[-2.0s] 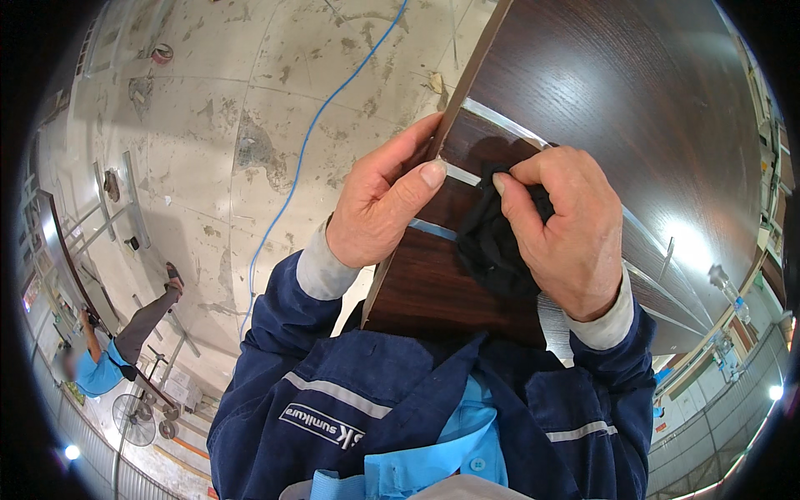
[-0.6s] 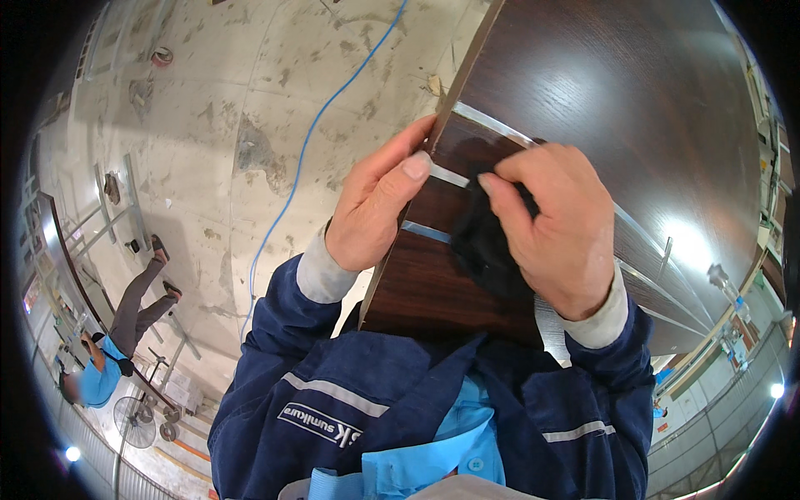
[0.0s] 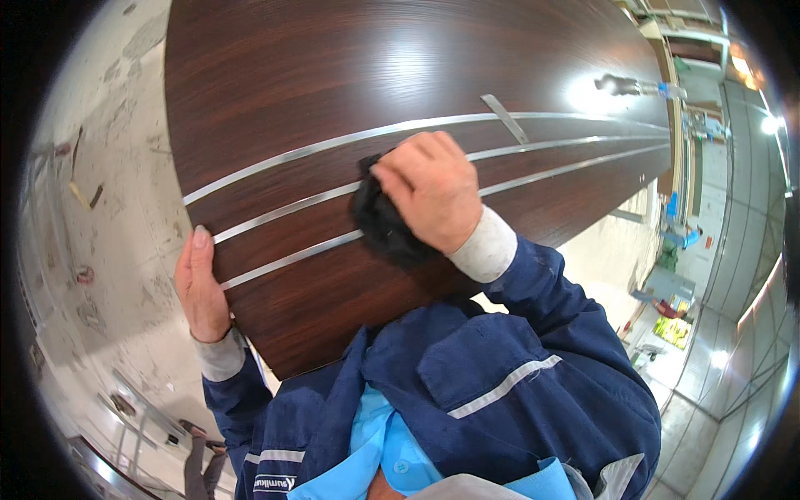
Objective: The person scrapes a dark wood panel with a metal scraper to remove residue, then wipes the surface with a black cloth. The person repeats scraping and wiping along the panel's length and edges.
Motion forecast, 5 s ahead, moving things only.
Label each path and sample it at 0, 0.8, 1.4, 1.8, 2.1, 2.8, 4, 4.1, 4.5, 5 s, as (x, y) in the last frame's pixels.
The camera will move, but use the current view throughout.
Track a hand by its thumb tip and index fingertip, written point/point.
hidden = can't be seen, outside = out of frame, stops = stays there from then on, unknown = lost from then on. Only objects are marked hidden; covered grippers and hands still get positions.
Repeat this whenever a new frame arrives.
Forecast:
black cloth: (385, 215) (543, 202) (584, 174) (554, 191) (518, 146) (586, 143) (532, 223) (569, 193) (496, 219) (586, 160)
flat metal scraper blade: (505, 119) (505, 119) (505, 119) (490, 123) (478, 125) (459, 120) (281, 457) (295, 469) (390, 369) (570, 258)
left hand: (197, 234)/(207, 216) (428, 259)/(390, 172) (514, 275)/(508, 249) (470, 145)/(487, 120) (466, 139)/(468, 126) (452, 136)/(453, 113) (272, 442)/(269, 421) (283, 456)/(281, 436) (399, 369)/(399, 339) (584, 259)/(570, 224)
right hand: (377, 170)/(389, 168) (553, 170)/(554, 177) (591, 155)/(596, 148) (564, 170)/(567, 154) (534, 124)/(541, 111) (596, 128)/(598, 124) (542, 207)/(539, 199) (574, 183)/(573, 174) (515, 207)/(520, 172) (608, 155)/(610, 143)

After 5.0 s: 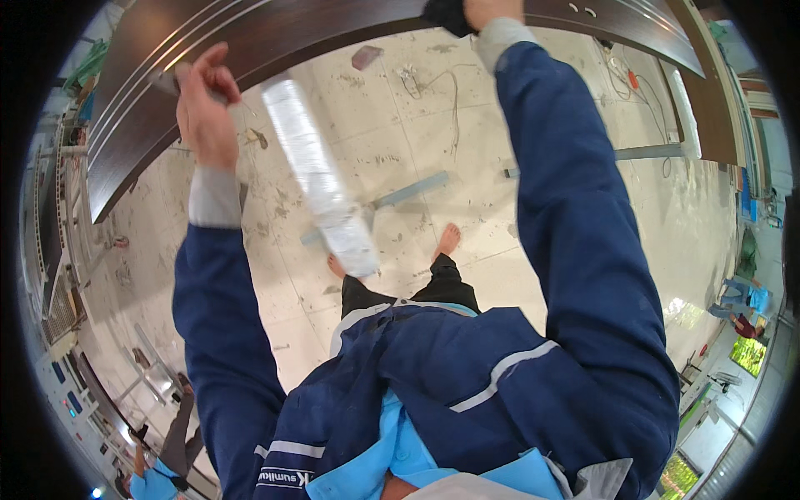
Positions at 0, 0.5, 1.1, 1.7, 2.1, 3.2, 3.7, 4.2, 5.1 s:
black cloth: (448, 12) (622, 184) outside outside outside outside outside outside outside
flat metal scraper blade: (175, 85) (248, 7) (246, 21) outside outside (178, 28) (177, 18) stops
left hand: (184, 75)/(223, 55) outside/(278, 2) (261, 8)/(277, 11) outside outside (179, 12)/(189, 11) (176, 6)/(189, 7) (173, 10)/(185, 11) (182, 6)/(185, 12)
right hand: outside (648, 175)/(642, 163) unknown

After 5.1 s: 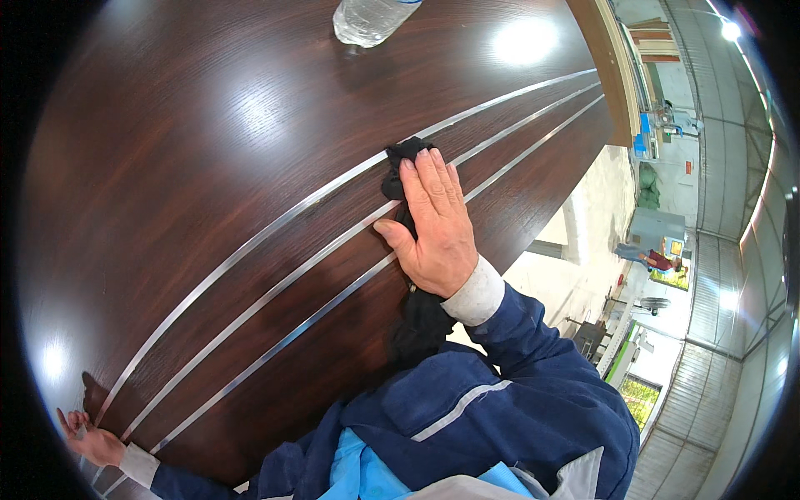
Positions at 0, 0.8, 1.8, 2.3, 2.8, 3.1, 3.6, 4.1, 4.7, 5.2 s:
black cloth: (410, 231) (491, 208) (498, 220) (468, 229) (348, 304) (343, 272) (229, 299) (423, 260) (523, 215) (511, 215)
flat metal scraper blade: hidden hidden (446, 301) (540, 257) (535, 262) (529, 265) (530, 256) (528, 258) (539, 280) (542, 264)
right hand: (393, 206)/(421, 154) (465, 174)/(504, 155) (472, 311)/(455, 281) (553, 259)/(551, 251) (546, 256)/(541, 247) (535, 257)/(528, 250) (537, 245)/(530, 239) (537, 248)/(531, 242) (550, 273)/(543, 268) (551, 259)/(545, 253)

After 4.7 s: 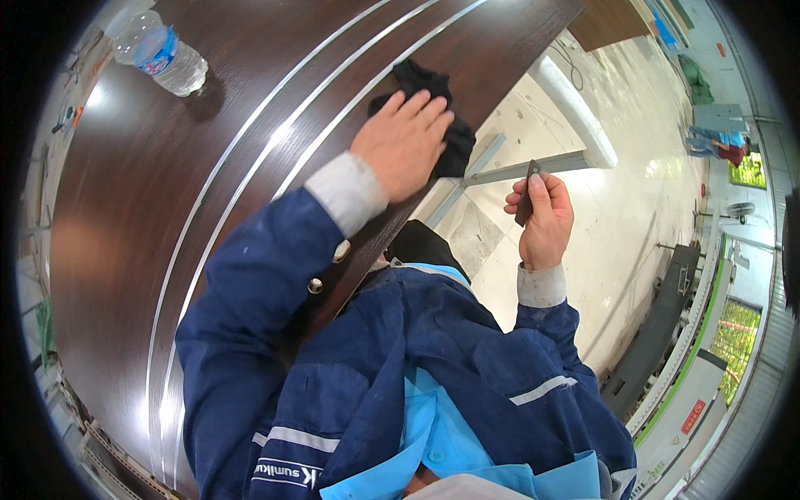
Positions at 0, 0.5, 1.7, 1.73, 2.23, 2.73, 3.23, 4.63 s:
black cloth: (431, 115) (419, 123) (305, 60) (305, 61) (308, 55) stops
flat metal scraper blade: (528, 192) (531, 171) (499, 137) (498, 136) (490, 104) (464, 91) (485, 92) (495, 152)
left hand: (435, 155)/(443, 121) (410, 159)/(424, 126) (302, 67)/(296, 46) stops
right hand: (538, 178)/(530, 176) (540, 161)/(532, 156) (499, 122)/(490, 121) (500, 122)/(493, 119) (494, 124)/(497, 106) (468, 100)/(468, 88) (486, 97)/(482, 87) (477, 140)/(479, 133)

